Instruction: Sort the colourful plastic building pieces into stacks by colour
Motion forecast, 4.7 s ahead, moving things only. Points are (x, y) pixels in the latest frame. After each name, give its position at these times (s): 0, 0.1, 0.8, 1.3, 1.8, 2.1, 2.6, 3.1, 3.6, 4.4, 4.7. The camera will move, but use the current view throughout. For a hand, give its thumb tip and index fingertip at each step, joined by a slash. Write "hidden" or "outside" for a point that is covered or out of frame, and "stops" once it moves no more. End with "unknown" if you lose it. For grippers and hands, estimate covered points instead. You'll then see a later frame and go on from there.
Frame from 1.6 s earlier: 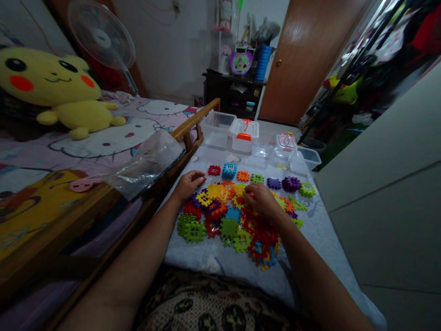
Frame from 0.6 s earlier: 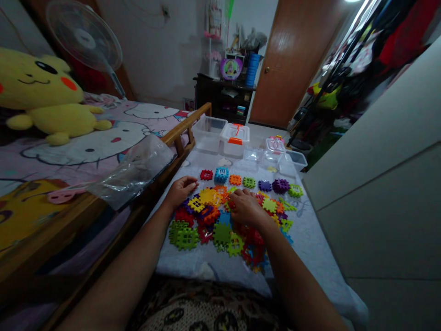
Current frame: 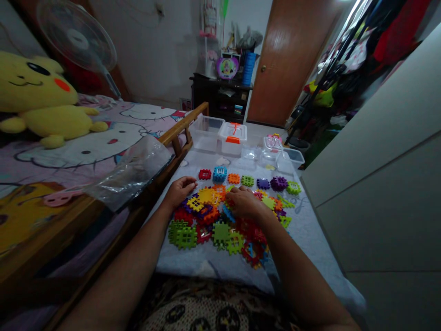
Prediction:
lime green square piece: hidden hidden (268, 198) (267, 200) (267, 199) (293, 188) stops
right hand: (231, 209)/(229, 204) (230, 210)/(228, 204) (266, 201)/(268, 191) (266, 209)/(267, 200) (264, 206)/(265, 199) (288, 195)/(287, 183) (298, 190)/(294, 178) (295, 190)/(292, 176) (262, 201)/(254, 192) (264, 210)/(267, 207) (262, 214)/(266, 211)

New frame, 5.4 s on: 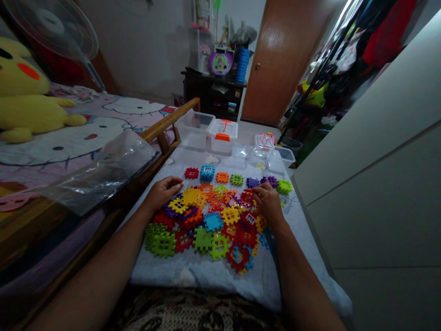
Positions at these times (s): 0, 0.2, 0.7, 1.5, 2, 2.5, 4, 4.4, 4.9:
red square piece: (247, 198) (247, 197) (247, 197) (246, 194) (233, 200) (196, 177) (191, 170) stops
solid yellow square piece: (192, 196) (192, 196) (192, 196) (192, 196) (192, 196) (192, 196) (192, 196) (191, 195) (174, 183)
left hand: (185, 186)/(183, 184) (185, 186)/(183, 184) (184, 186)/(183, 183) (186, 181)/(186, 177) (229, 209)/(233, 194) (194, 186)/(197, 174) (188, 190)/(195, 183) (185, 192)/(194, 188) (170, 183)/(174, 184)
right hand: (253, 193)/(249, 194) (250, 201)/(248, 198) (248, 205)/(246, 193) (246, 203)/(245, 182) (235, 209)/(235, 183) (252, 197)/(256, 179) (255, 197)/(253, 191) stops

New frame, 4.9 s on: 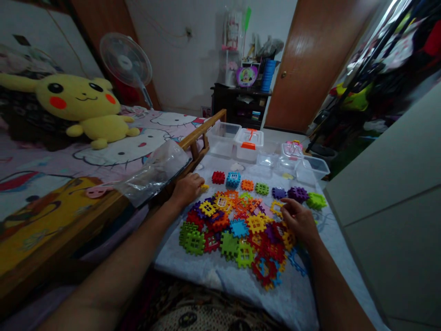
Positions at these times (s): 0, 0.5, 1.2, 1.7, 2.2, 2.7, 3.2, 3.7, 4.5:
yellow four-pane window piece: (208, 208) (208, 208) (206, 204) (202, 189) (204, 190) (202, 192) (202, 192) (202, 176) hidden
left hand: (200, 187)/(203, 188) (206, 201)/(207, 195) (203, 211)/(210, 198) (203, 194)/(203, 185) (203, 197)/(205, 187) (198, 199)/(204, 188) (199, 198)/(204, 192) (199, 182)/(202, 176) unknown

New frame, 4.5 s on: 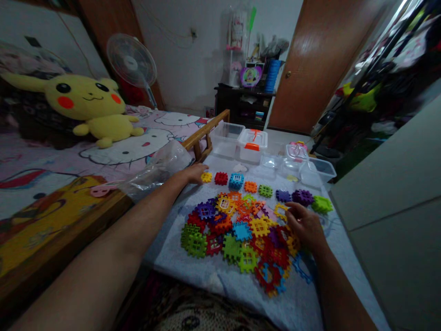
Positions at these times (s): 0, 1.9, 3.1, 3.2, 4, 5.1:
yellow piece with pale window: (224, 203) hidden (221, 201) (221, 201) (222, 202) (207, 175)

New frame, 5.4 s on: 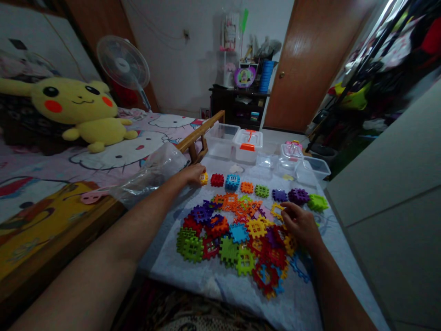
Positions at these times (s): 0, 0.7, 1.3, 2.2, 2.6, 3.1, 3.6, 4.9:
purple frame piece: hidden hidden hidden hidden hidden (249, 201) (269, 209) (271, 211)
heap of colourful building pieces: (240, 236) (240, 236) (240, 236) (245, 235) (246, 235) (250, 237) (249, 237) (249, 233)
right hand: (282, 212)/(279, 207) (282, 212)/(280, 207) (282, 213)/(279, 208) (282, 212)/(279, 207) (282, 213)/(279, 207) (281, 213)/(279, 207) (280, 214)/(277, 207) (273, 218)/(272, 206)

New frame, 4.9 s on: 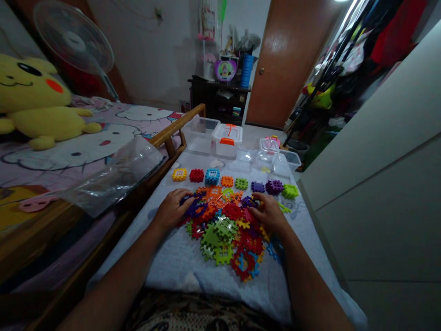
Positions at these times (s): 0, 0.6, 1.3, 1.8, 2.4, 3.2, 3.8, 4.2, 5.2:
purple frame piece: (249, 202) (251, 209) (268, 182) (258, 184) stops
left hand: (195, 198)/(194, 196) (196, 200)/(197, 199) (186, 198)/(193, 192) (186, 196)/(190, 191) (186, 197)/(190, 192) (187, 196)/(190, 191) (228, 218)/(233, 213) (224, 196)/(225, 198) unknown
right hand: (252, 208)/(251, 197) (260, 210)/(254, 196) (266, 190)/(260, 174) (262, 189)/(255, 177) (261, 190)/(255, 176) (250, 217)/(245, 208) (253, 205)/(249, 198) (251, 205)/(249, 199) (246, 208)/(246, 192)

